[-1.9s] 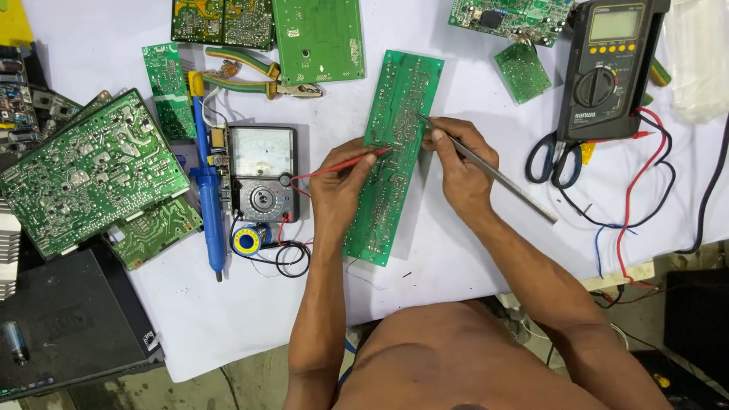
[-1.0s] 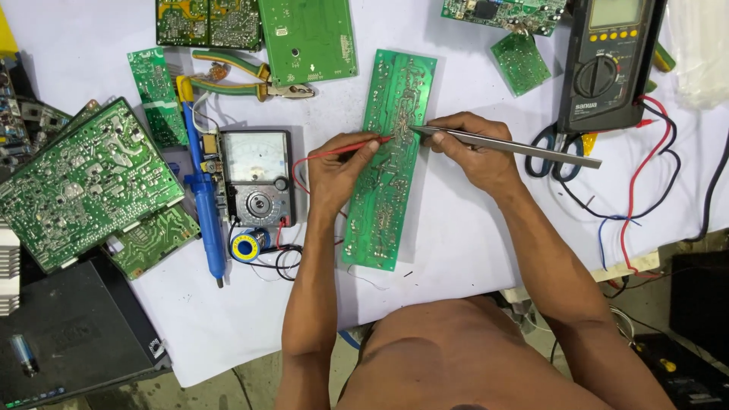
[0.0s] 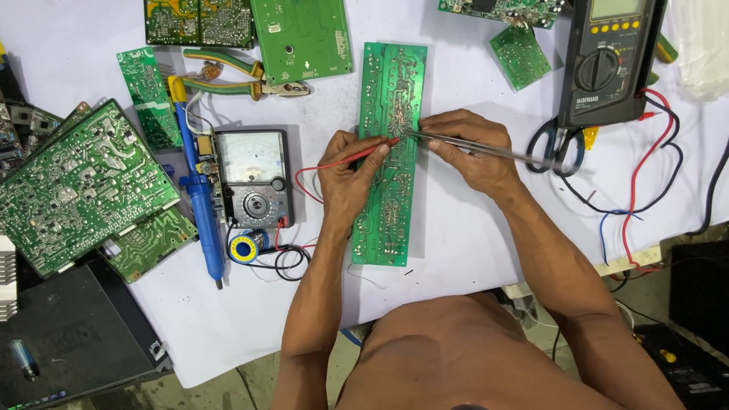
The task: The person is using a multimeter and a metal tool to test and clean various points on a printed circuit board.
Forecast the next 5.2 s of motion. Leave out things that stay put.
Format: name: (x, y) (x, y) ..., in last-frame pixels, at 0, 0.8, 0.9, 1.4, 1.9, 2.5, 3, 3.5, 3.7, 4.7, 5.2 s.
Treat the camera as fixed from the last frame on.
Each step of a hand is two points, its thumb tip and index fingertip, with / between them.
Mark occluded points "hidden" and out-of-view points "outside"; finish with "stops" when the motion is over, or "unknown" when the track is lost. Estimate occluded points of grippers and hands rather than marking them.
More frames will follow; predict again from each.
long green circuit board: (390, 154) (393, 153) (393, 154) (395, 163) (396, 174) stops
red multimeter probe: (362, 153) (360, 148) (369, 149) (360, 147) (358, 150) (360, 146) (359, 142) (361, 136) (356, 135) (357, 145) (355, 149)
long metal tweezers: (492, 150) (504, 150) (497, 152) (495, 149) (504, 135) (486, 147) (483, 141) (479, 147) (469, 135) (495, 148) (499, 146)
left hand: (387, 147)/(384, 134) (378, 139)/(374, 129) (388, 141)/(384, 131) (380, 138)/(377, 127) (380, 141)/(378, 137) (380, 136)/(376, 127) (380, 132)/(375, 121) (381, 127)/(375, 117) (376, 126)/(370, 114) (377, 137)/(377, 129) (377, 144)/(377, 136)
right hand: (428, 142)/(426, 134) (429, 132)/(425, 122) (424, 134)/(422, 124) (429, 130)/(427, 121) (428, 128)/(424, 125) (423, 123)/(420, 113) (424, 119)/(420, 111) (421, 119)/(419, 109) (425, 117)/(423, 106) (429, 128)/(425, 120) (425, 144)/(420, 138)

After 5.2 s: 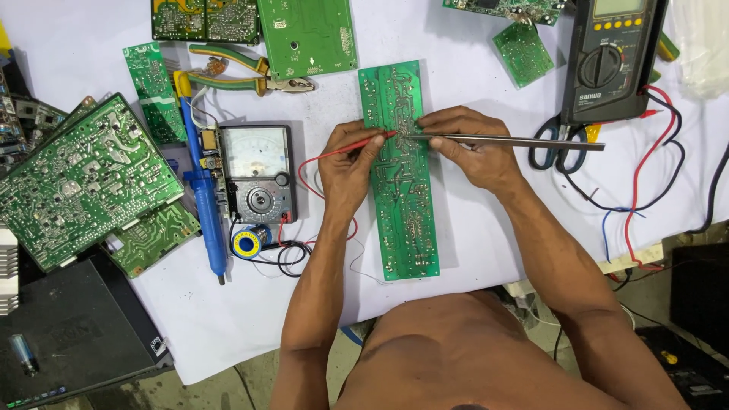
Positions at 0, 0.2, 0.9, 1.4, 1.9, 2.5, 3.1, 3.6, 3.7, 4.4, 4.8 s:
long green circuit board: (400, 171) (399, 171) (400, 169) (398, 122) (398, 119) (397, 116) (398, 117) (396, 118) (397, 118) (394, 109) (390, 96)
long metal tweezers: (503, 141) (505, 138) (500, 149) (511, 144) (514, 135) (513, 136) (514, 136) (519, 122) (521, 128) (507, 126) (515, 124)
left hand: (382, 139)/(382, 131) (379, 139)/(379, 131) (376, 139)/(374, 133) (380, 152)/(380, 146) (386, 153)/(386, 145) (379, 152)/(381, 147) (367, 146)/(370, 143) (365, 140)/(368, 136) (373, 150)/(376, 146) (373, 154)/(375, 148) (377, 160)/(378, 154)
right hand: (430, 139)/(424, 133) (431, 138)/(425, 132) (433, 137)/(429, 126) (433, 150)/(429, 145) (438, 137)/(432, 135) (440, 136)/(433, 132) (443, 129)/(438, 129) (444, 133)/(438, 133) (442, 137)/(438, 132) (437, 126)/(431, 120) (435, 130)/(429, 125)

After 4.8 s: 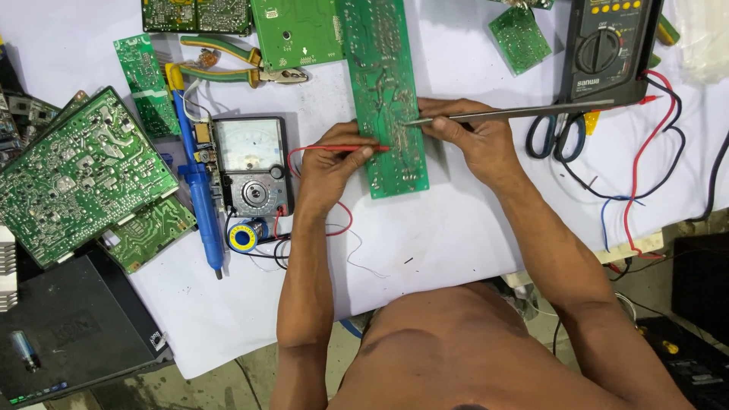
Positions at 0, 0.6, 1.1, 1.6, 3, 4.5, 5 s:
long metal tweezers: (510, 113) (512, 107) (520, 113) (511, 113) (503, 123) (483, 169) (488, 172)
left hand: (371, 152)/(372, 146) (383, 151)/(385, 146) (370, 135)/(373, 126) (377, 135)/(378, 129) (366, 128)/(367, 122) (374, 132)/(374, 124) (368, 131)/(367, 123)
right hand: (429, 120)/(424, 116) (442, 142)/(437, 144) (439, 130)/(431, 127) (435, 113)/(428, 108) (432, 112)/(429, 101) (416, 124)/(414, 122) (413, 129)/(413, 129)

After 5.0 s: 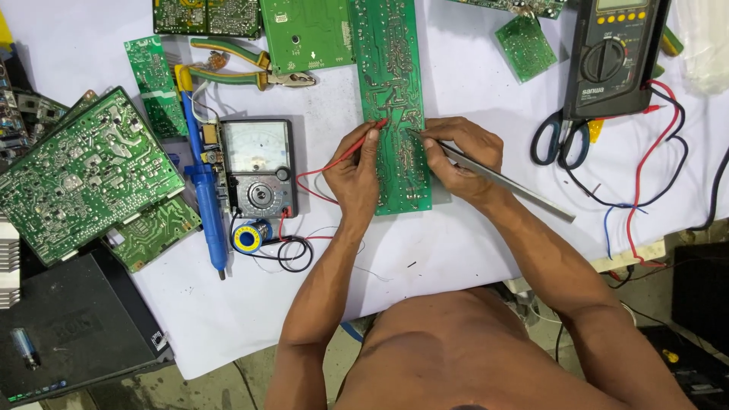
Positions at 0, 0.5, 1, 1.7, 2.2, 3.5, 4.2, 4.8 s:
long green circuit board: (393, 98) (393, 98) (393, 99) (393, 95) (390, 98) (397, 128) stops
red multimeter probe: (359, 142) (357, 143) (358, 142) (341, 141) (340, 141) (346, 133) (356, 130) (362, 128)
long metal tweezers: (494, 177) (500, 172) (494, 174) (473, 140) (471, 148) (472, 147) (494, 137) (492, 140)
left hand: (374, 134)/(374, 126) (371, 133)/(372, 128) (371, 132)/(372, 126) (351, 130)/(358, 127) (352, 130)/(357, 130) (360, 125)/(363, 122) (377, 122)/(375, 114) (378, 123)/(376, 114)
right hand: (420, 133)/(420, 133) (431, 131)/(429, 132) (430, 127)/(428, 127) (408, 110)/(409, 101) (392, 127)/(393, 122) (409, 116)/(408, 109) (426, 105)/(426, 102) (421, 112)/(421, 109)

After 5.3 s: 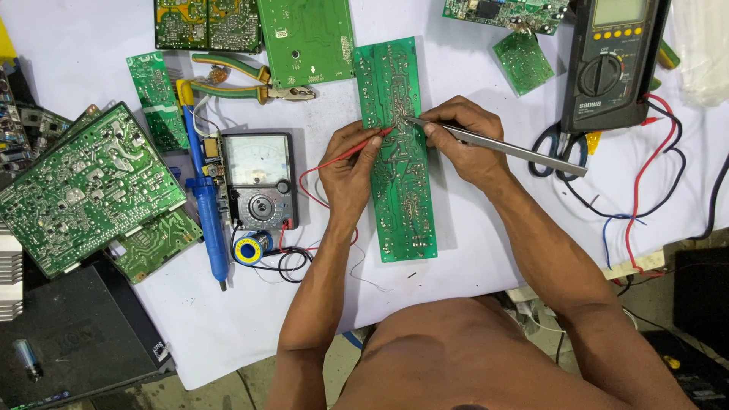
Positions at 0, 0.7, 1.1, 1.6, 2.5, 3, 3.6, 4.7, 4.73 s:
red multimeter probe: (361, 145) (363, 143) (361, 141) (363, 141) (360, 138) (364, 139) (352, 129) (358, 123) (358, 122)
long metal tweezers: (497, 146) (491, 144) (488, 143) (483, 145) (467, 162) (467, 161) (468, 153) (461, 148) (465, 145)
left hand: (378, 140)/(377, 130) (380, 139)/(376, 128) (380, 135)/(377, 125) (383, 134)/(377, 123) (376, 131)/(371, 120) (383, 133)/(376, 120) (374, 122)/(370, 112) (376, 117)/(374, 105) (374, 116)/(372, 105)
right hand: (425, 127)/(424, 122) (424, 120)/(424, 113) (420, 124)/(420, 118) (416, 126)/(415, 114) (412, 122)/(412, 113) (410, 122)/(407, 111) (412, 114)/(407, 105) (399, 118)/(399, 107) (402, 116)/(402, 105)

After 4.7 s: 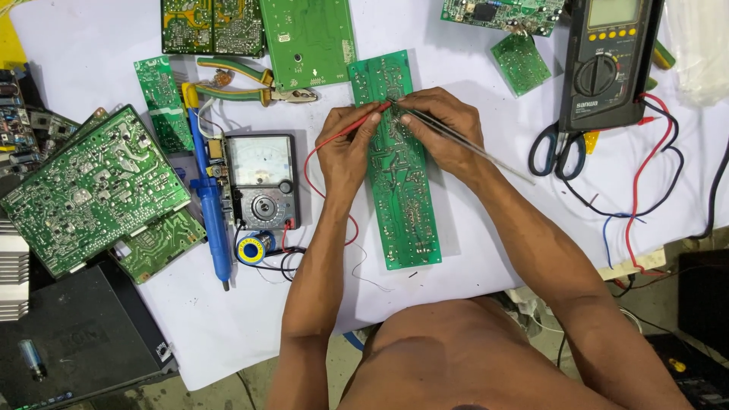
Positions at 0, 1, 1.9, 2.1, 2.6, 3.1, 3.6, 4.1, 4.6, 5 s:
red multimeter probe: (360, 122) (353, 116) (357, 119) (358, 118) (350, 115) (356, 111) (353, 110) stops
long metal tweezers: (465, 143) (487, 116) (484, 123) (484, 122) (485, 97) (489, 86) (486, 88) (482, 94) (461, 103) (448, 120)
left hand: (376, 116)/(374, 104) (369, 111)/(367, 99) (373, 114)/(370, 103) (373, 114)/(370, 102) (364, 108)/(361, 96) (372, 107)/(367, 95) (369, 105)/(363, 91) (361, 103)/(357, 90) stops
right hand: (403, 115)/(403, 105) (418, 96)/(412, 89) (417, 94)/(412, 87) (416, 95)/(410, 88) (408, 85)/(403, 81) (410, 85)/(406, 84) (407, 87)/(402, 84) (405, 89)/(401, 84) (393, 82)/(393, 69) (386, 93)/(384, 83)

